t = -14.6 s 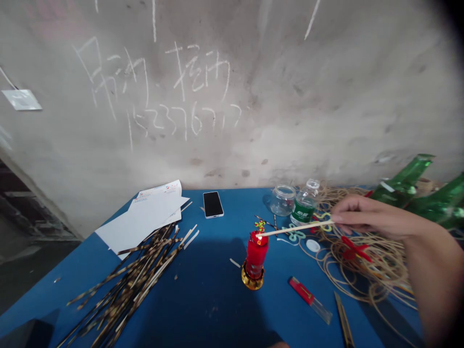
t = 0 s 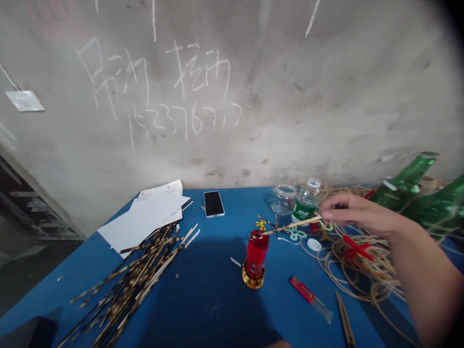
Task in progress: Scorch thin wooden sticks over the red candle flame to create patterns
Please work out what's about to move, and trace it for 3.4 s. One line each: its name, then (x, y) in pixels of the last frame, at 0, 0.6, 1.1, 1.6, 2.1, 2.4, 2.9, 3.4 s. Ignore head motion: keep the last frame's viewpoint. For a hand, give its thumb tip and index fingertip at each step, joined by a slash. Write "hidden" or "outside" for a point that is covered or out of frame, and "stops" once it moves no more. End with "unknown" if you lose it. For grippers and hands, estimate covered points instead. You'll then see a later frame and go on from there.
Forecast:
left hand: outside (257, 261)/(244, 278) (285, 294)/(272, 313) outside unknown

